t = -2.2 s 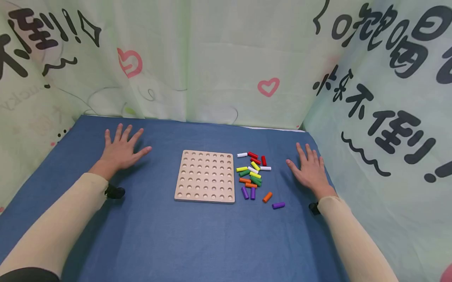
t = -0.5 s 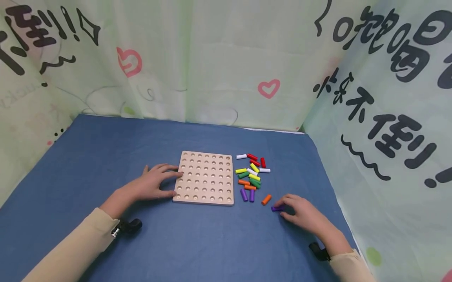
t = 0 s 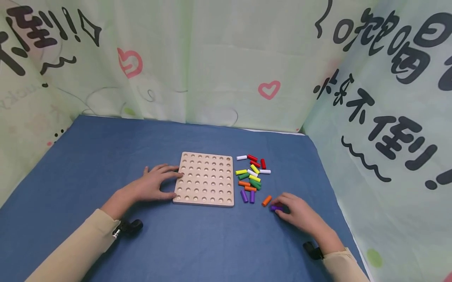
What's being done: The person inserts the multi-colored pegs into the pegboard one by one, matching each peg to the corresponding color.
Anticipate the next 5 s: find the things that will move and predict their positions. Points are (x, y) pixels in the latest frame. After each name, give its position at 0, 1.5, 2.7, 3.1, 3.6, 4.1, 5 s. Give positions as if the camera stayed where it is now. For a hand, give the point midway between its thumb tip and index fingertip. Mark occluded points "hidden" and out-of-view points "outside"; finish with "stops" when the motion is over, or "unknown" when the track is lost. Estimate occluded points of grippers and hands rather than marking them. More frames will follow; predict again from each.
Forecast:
purple peg: (277, 208) (241, 165) (230, 157) stops
right hand: (277, 207) (250, 162) (240, 156) (237, 156) (238, 162) (247, 176) (254, 197)

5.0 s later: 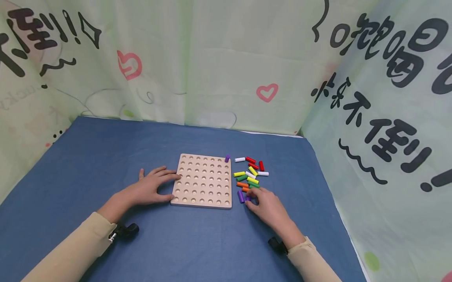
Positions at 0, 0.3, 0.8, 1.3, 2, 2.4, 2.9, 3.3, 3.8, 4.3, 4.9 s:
purple peg: (249, 198) (249, 198) (252, 199) (253, 198) (249, 187) (246, 181) (239, 176) (233, 167) (228, 159) (222, 157) (221, 158)
right hand: (251, 198) (253, 197) (255, 198) (254, 195) (249, 185) (248, 181) (246, 174) (242, 166) (237, 159) (231, 156) (229, 156)

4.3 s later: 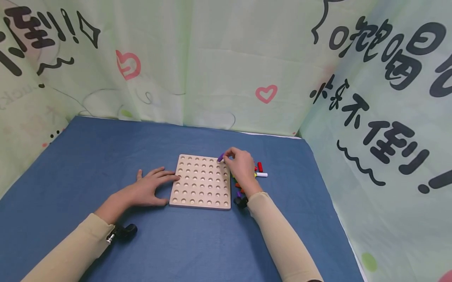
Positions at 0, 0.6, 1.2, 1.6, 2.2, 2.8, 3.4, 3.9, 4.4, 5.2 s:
right hand: (230, 156) (228, 156) (227, 155) (227, 156) (227, 158) (237, 168) (244, 195) (244, 195) (245, 193) (241, 185)

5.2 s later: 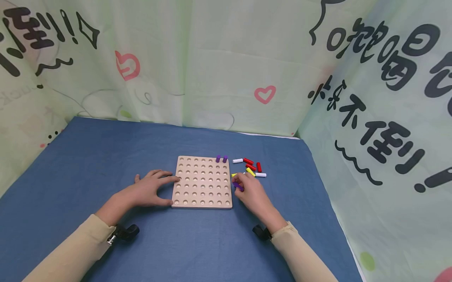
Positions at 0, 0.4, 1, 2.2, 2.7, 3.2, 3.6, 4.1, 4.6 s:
purple peg: (238, 186) (233, 177) (220, 166) (212, 158) stops
right hand: (240, 185) (236, 177) (230, 163) (220, 156) (219, 156) (222, 157) (236, 158) (253, 174) (259, 198)

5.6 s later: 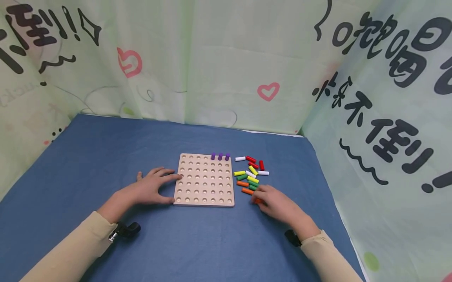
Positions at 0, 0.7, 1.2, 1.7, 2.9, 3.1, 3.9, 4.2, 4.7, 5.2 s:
orange peg: (258, 201) (247, 194) (237, 187) (230, 167) (228, 164) stops
right hand: (259, 203) (249, 194) (243, 183) (239, 167) (236, 163) (236, 163) (239, 165) (241, 169) (244, 178) (245, 184)

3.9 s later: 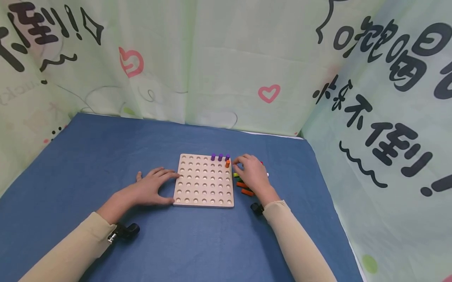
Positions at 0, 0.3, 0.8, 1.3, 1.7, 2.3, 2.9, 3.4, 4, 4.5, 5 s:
orange peg: (242, 185) (242, 185) (242, 185) (241, 185) (239, 187) (235, 171) (229, 164) (222, 164) stops
right hand: (239, 166) (241, 169) (244, 179) (244, 185) (241, 185) (237, 172) (232, 166) stops

